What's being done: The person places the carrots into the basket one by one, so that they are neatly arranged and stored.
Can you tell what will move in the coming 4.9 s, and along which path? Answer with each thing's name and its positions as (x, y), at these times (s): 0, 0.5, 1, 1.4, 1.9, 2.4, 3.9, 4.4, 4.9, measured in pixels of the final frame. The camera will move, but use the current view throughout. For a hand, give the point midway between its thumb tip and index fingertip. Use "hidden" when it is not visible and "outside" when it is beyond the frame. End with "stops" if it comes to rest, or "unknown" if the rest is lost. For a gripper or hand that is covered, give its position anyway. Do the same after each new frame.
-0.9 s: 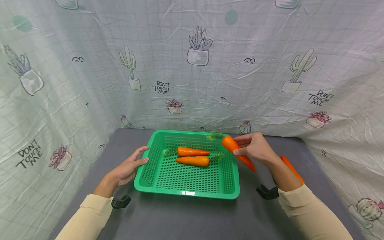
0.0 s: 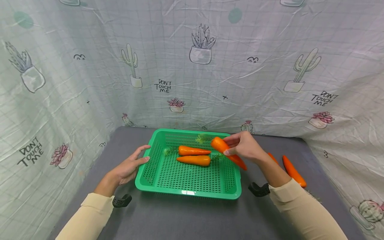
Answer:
orange carrot with green top: (227, 151) (221, 153) (217, 153) (213, 153) (208, 155) (203, 156) (195, 162) stops
right hand: (223, 148) (216, 150) (212, 150) (208, 151) (202, 153) (197, 155) (189, 161) stops

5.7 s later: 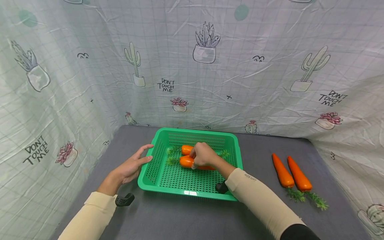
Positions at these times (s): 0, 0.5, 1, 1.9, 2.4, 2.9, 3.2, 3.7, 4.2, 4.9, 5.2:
orange carrot with green top: (283, 171) (283, 171) (283, 171) (283, 171) (283, 171) (283, 171) (283, 171) (283, 171) (281, 170) (277, 169) (275, 166)
right hand: (189, 163) (191, 163) (195, 159) (215, 149) (232, 146) (250, 152) (262, 155) (278, 163) (278, 169) (273, 168) (270, 165)

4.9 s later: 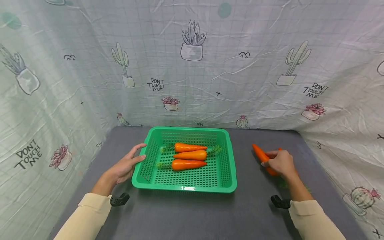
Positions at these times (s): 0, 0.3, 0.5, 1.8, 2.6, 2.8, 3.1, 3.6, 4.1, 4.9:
orange carrot with green top: (265, 160) (263, 158) (260, 156) (239, 152) (221, 154) (216, 154) (205, 156) (196, 159) (192, 162) (190, 164)
right hand: (263, 160) (260, 158) (257, 156) (236, 152) (219, 155) (214, 156) (204, 158) (195, 160) (190, 163) (189, 165)

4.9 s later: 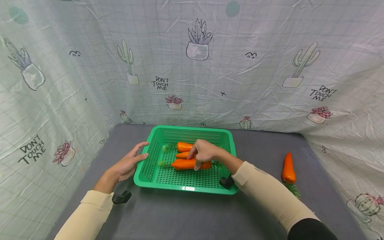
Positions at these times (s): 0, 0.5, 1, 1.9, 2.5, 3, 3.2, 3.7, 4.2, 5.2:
right hand: (191, 165) (190, 168) (190, 168) (191, 164) (205, 146) (222, 138) (229, 137) (244, 139) (257, 144) (275, 154)

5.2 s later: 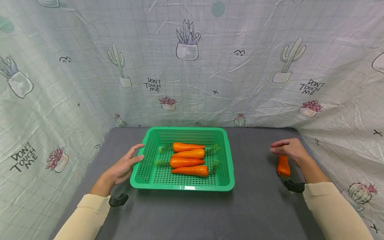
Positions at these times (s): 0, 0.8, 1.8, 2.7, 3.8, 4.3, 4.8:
orange carrot with green top: (283, 165) (283, 165) (276, 163) (270, 157) (254, 153) (243, 152) (240, 156)
right hand: (269, 149) (280, 153) (278, 162) (269, 158) (252, 154) (247, 154) (241, 156)

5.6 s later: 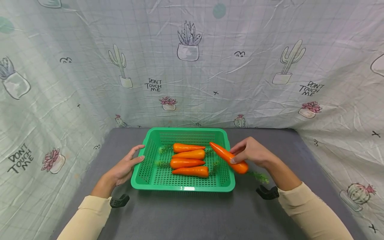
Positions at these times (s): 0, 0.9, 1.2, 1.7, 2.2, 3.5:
orange carrot with green top: (230, 159) (216, 163) (212, 164) (204, 168) (199, 172) hidden
right hand: (230, 159) (216, 163) (211, 165) (205, 167) (199, 172) unknown

